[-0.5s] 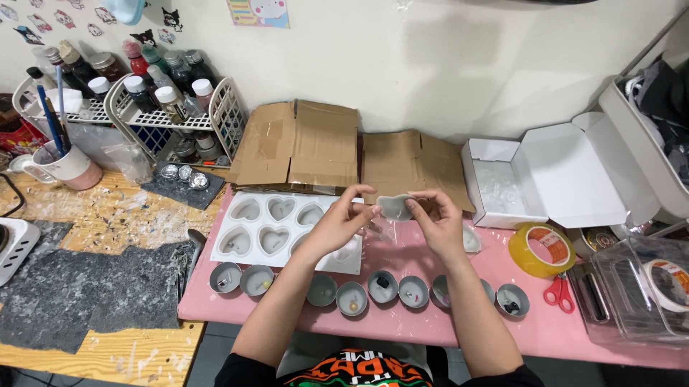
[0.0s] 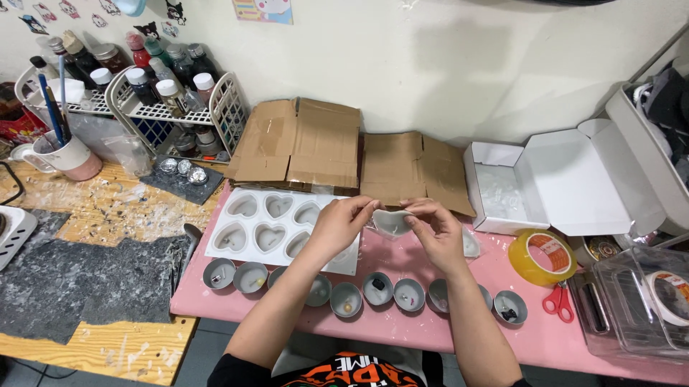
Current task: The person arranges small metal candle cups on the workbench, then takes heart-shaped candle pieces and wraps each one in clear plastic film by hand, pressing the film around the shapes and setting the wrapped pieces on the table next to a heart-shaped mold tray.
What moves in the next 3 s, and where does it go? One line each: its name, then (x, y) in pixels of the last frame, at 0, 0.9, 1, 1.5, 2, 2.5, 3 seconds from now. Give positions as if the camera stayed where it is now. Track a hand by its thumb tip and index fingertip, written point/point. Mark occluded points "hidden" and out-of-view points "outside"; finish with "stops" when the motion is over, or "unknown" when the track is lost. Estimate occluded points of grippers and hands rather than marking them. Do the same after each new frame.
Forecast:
gray heart-shaped candle: (392, 223) (405, 221) (406, 218) (396, 218) (395, 218) (396, 222) (392, 226)
clear plastic film: (388, 230) (374, 233) (375, 230) (377, 234) (378, 233) (376, 235) (372, 233)
left hand: (374, 207)/(376, 209) (386, 210)/(383, 207) (384, 210)/(381, 207) (376, 213)/(379, 212) (373, 210)/(378, 205) (364, 222)/(374, 213) (360, 221)/(373, 210)
right hand: (409, 221)/(409, 213) (403, 220)/(406, 210) (409, 215)/(411, 206) (394, 224)/(396, 211) (392, 224)/(395, 214) (392, 227)/(398, 214) (389, 233)/(390, 219)

